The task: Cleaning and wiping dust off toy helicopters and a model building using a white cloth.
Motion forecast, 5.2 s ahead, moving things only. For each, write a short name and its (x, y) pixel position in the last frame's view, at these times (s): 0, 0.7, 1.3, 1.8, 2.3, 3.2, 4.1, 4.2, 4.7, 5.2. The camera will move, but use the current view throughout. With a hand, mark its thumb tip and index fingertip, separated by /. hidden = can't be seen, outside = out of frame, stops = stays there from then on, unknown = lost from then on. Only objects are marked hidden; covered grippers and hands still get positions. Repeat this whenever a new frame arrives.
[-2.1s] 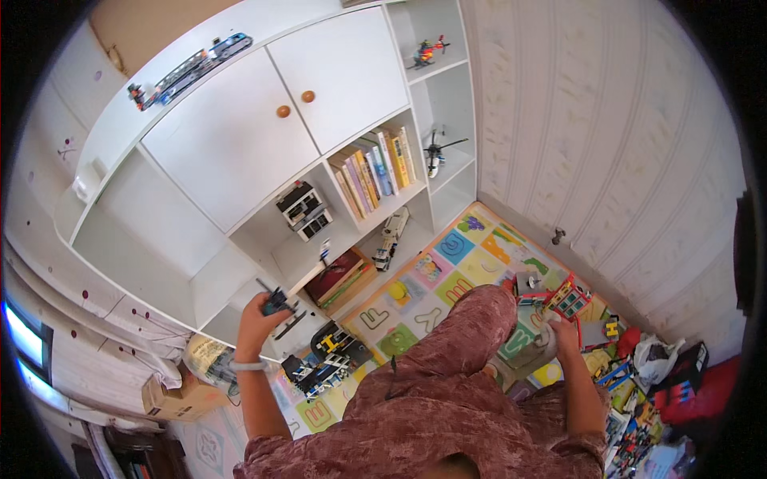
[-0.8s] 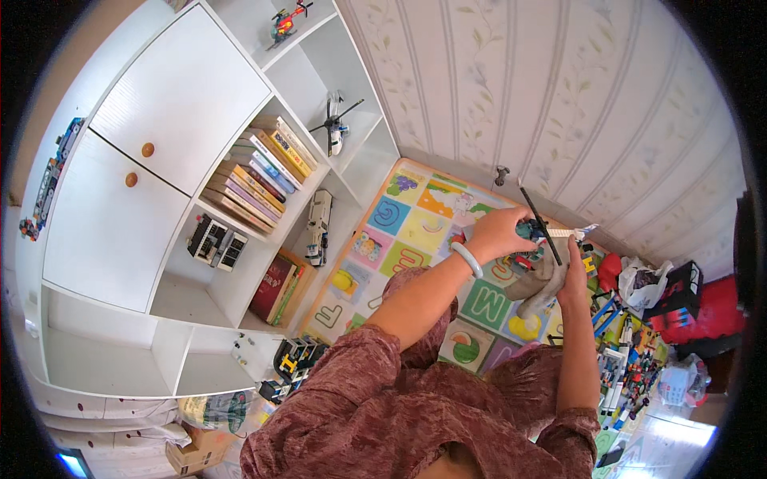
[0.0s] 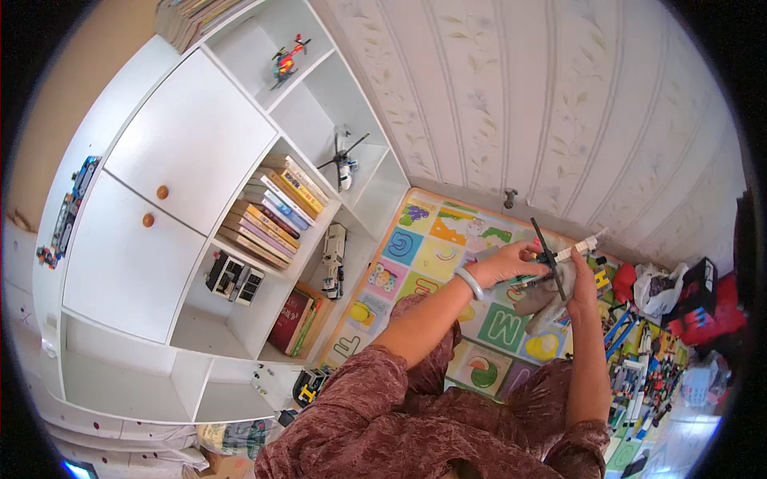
teal and white toy helicopter: (549, 257) (532, 271) (524, 259) (526, 265) (521, 269) (520, 266) (513, 245) (511, 242) (509, 238) (513, 243)
white cloth: (545, 299) (547, 296) (559, 286) (557, 264) (554, 276) (553, 294) (550, 291) (547, 296) (522, 274) (535, 268)
left hand: (544, 271)/(540, 255) (532, 253)/(538, 274) (521, 240)/(534, 259) (529, 245)/(540, 261) (530, 250)/(538, 268) (528, 248)/(535, 267) (513, 225)/(529, 243) (511, 222)/(527, 239) (508, 219)/(526, 233) (509, 226)/(524, 238)
right hand: (575, 249)/(564, 250) (564, 248)/(553, 254) (574, 249)/(567, 246) (552, 260)/(557, 245) (556, 265)/(559, 244) (556, 266)/(560, 243) (558, 260)/(562, 247) (548, 265)/(551, 251) (518, 283)/(522, 261) (532, 265)/(539, 254)

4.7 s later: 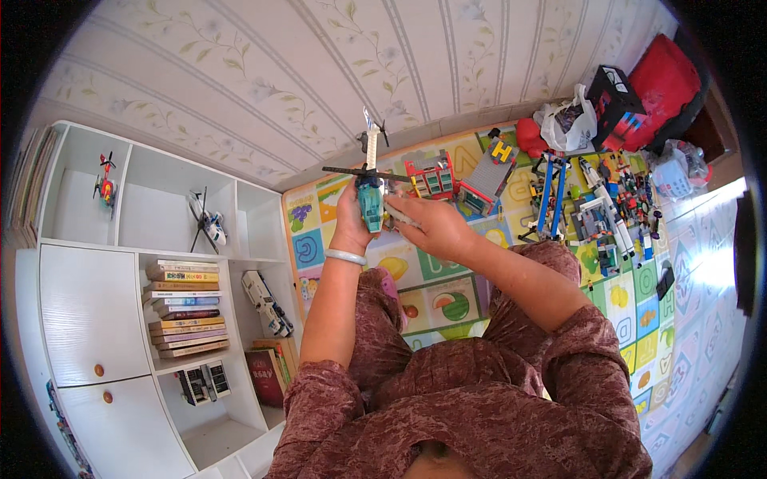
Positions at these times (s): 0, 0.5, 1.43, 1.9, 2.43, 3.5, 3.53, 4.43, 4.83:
teal and white toy helicopter: (370, 189) (380, 189) (375, 187) (377, 184) (388, 181) (377, 178) (372, 181) (346, 183) (336, 183)
white cloth: (401, 216) (409, 201) (407, 206) (394, 214) (411, 236) (405, 248) (396, 247) (390, 230) (378, 221)
left hand: (357, 173)/(385, 172) (365, 177)/(387, 177) (359, 172)/(385, 172) (361, 171)/(389, 172) (372, 172)/(393, 173) (361, 169)/(391, 172) (358, 169)/(388, 171) (329, 173)/(355, 167) (326, 173)/(347, 165)
right hand: (403, 227)/(393, 204) (403, 202)/(405, 185) (407, 216)/(399, 195) (408, 229)/(392, 212) (408, 221)/(389, 202) (410, 242)/(387, 227) (406, 244)/(384, 229) (379, 239)/(388, 231) (365, 231)/(372, 216)

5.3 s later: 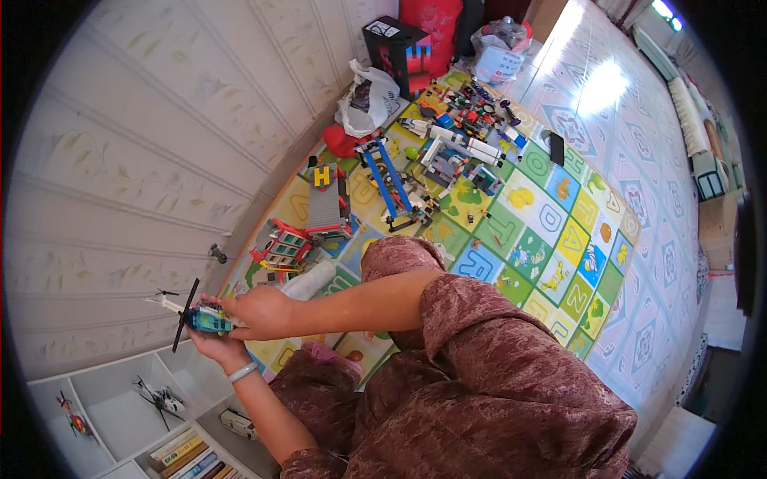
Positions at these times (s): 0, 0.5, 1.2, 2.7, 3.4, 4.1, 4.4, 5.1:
teal and white toy helicopter: (199, 317) (214, 306) (212, 288) (204, 296) (213, 285) (212, 284) (215, 285) (211, 302)
white cloth: (304, 284) (250, 315) (278, 299) (284, 270) (266, 318) (259, 303) (277, 310) (265, 302)
left hand: (187, 321)/(194, 302) (199, 312)/(207, 297) (198, 299)/(200, 286) (184, 304)/(199, 287) (195, 291)/(208, 280) (196, 291)/(209, 280) (196, 289)/(210, 278) (190, 309)/(204, 294)
right hand: (238, 337)/(230, 310) (243, 327)/(229, 295) (244, 278)/(234, 263) (250, 230)/(248, 233) (241, 300)/(222, 291) (233, 282)/(215, 275) (232, 271)/(214, 261) (234, 275)/(226, 266)

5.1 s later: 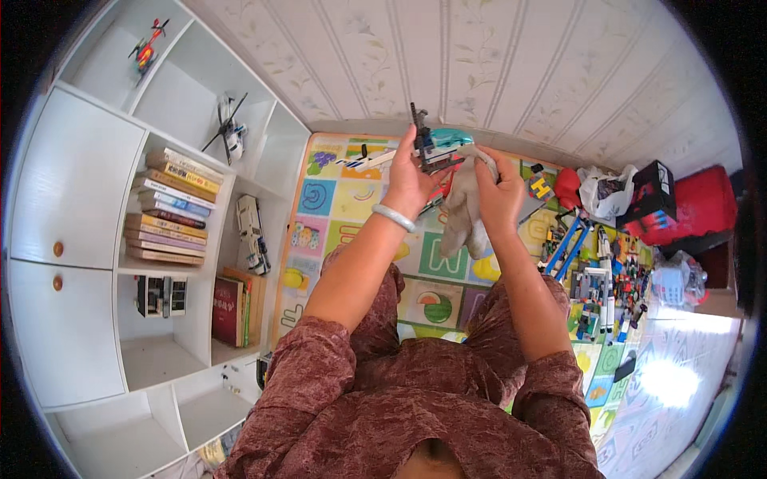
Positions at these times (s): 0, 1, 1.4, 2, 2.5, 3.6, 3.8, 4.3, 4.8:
teal and white toy helicopter: (429, 146) (455, 154) (444, 148) (432, 140) (416, 141) (423, 150) (423, 150) (420, 148) (419, 144)
white cloth: (465, 206) (475, 216) (457, 211) (452, 220) (432, 178) (463, 139) (451, 140) (450, 140) (460, 158)
left hand: (411, 125)/(431, 135) (453, 133)/(454, 141) (437, 125)/(442, 134) (418, 130)/(431, 133) (395, 128)/(418, 132) (408, 136)/(416, 138) (410, 137)/(419, 137) (407, 135)/(419, 137) (394, 128)/(414, 134)
right hand: (478, 164)/(479, 152) (480, 155)/(480, 136) (462, 152)/(463, 133) (449, 170)/(449, 144) (429, 176)/(427, 158) (468, 149)/(472, 135) (450, 158)/(453, 139) (453, 162)/(456, 142) (461, 161)/(467, 144)

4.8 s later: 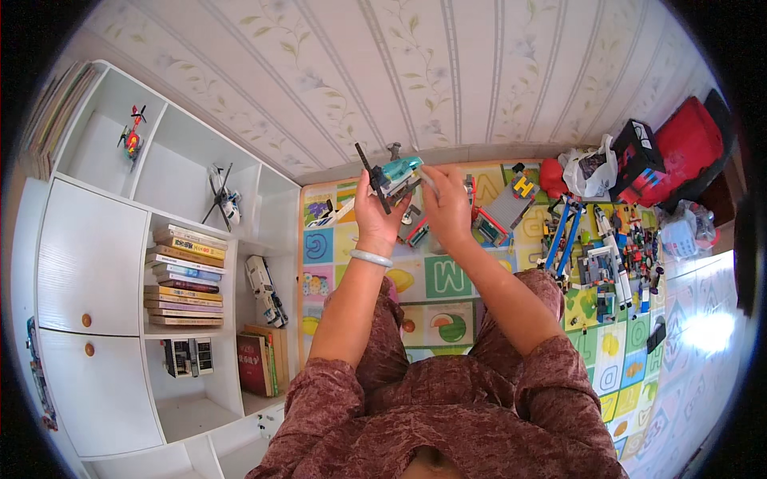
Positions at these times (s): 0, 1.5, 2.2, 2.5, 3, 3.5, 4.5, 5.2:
teal and white toy helicopter: (388, 180) (389, 175) (384, 174) (374, 181) (389, 215) (384, 221) (387, 217) (374, 194)
white cloth: (428, 182) (403, 204) (425, 245) (442, 229) (447, 240) (444, 245) (447, 249) (460, 234)
left hand: (361, 171)/(382, 171) (366, 170)/(387, 167) (354, 168)/(377, 164) (344, 168)/(372, 169) (371, 185)/(402, 202) (366, 187)/(393, 194) (373, 184)/(398, 203) (350, 171)/(378, 180)
right hand: (429, 185)/(430, 167) (407, 208)/(405, 191) (411, 205)/(407, 191) (431, 201)/(428, 188) (423, 205)/(419, 196) (417, 217)/(409, 205) (416, 223)/(409, 217) (440, 192)/(438, 189)

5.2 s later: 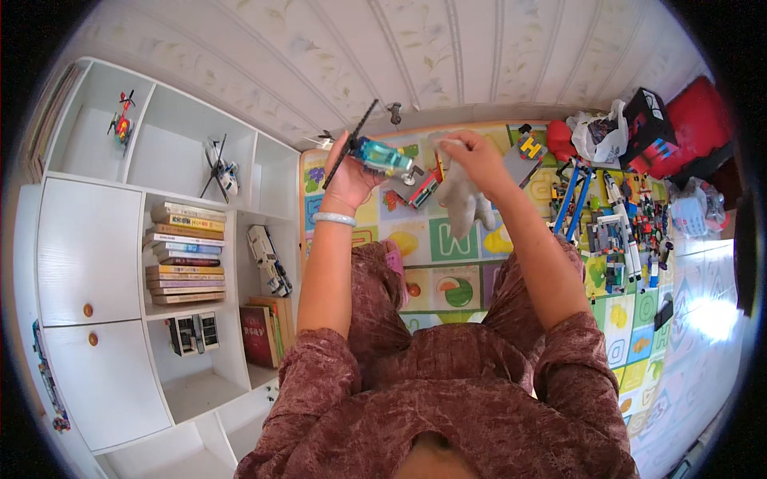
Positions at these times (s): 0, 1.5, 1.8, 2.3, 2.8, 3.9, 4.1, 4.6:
teal and white toy helicopter: (369, 154) (409, 148) (404, 144) (398, 140) (381, 142) (382, 148) (397, 140) (395, 135)
white cloth: (461, 194) (436, 199) (429, 135) (437, 217) (442, 200) (427, 208) (434, 216) (428, 214)
left hand: (343, 133)/(373, 141) (391, 130)/(406, 134) (387, 128)/(401, 133) (373, 125)/(391, 126) (349, 127)/(374, 129) (356, 129)/(376, 128) (372, 133)/(390, 123) (383, 142)/(392, 115)
right hand: (440, 151)/(437, 148) (431, 153)/(430, 135) (427, 160)/(423, 141) (416, 176)/(412, 165) (435, 150)/(428, 161) (418, 152)/(409, 167) (433, 156)/(423, 169) (428, 153)/(425, 166)

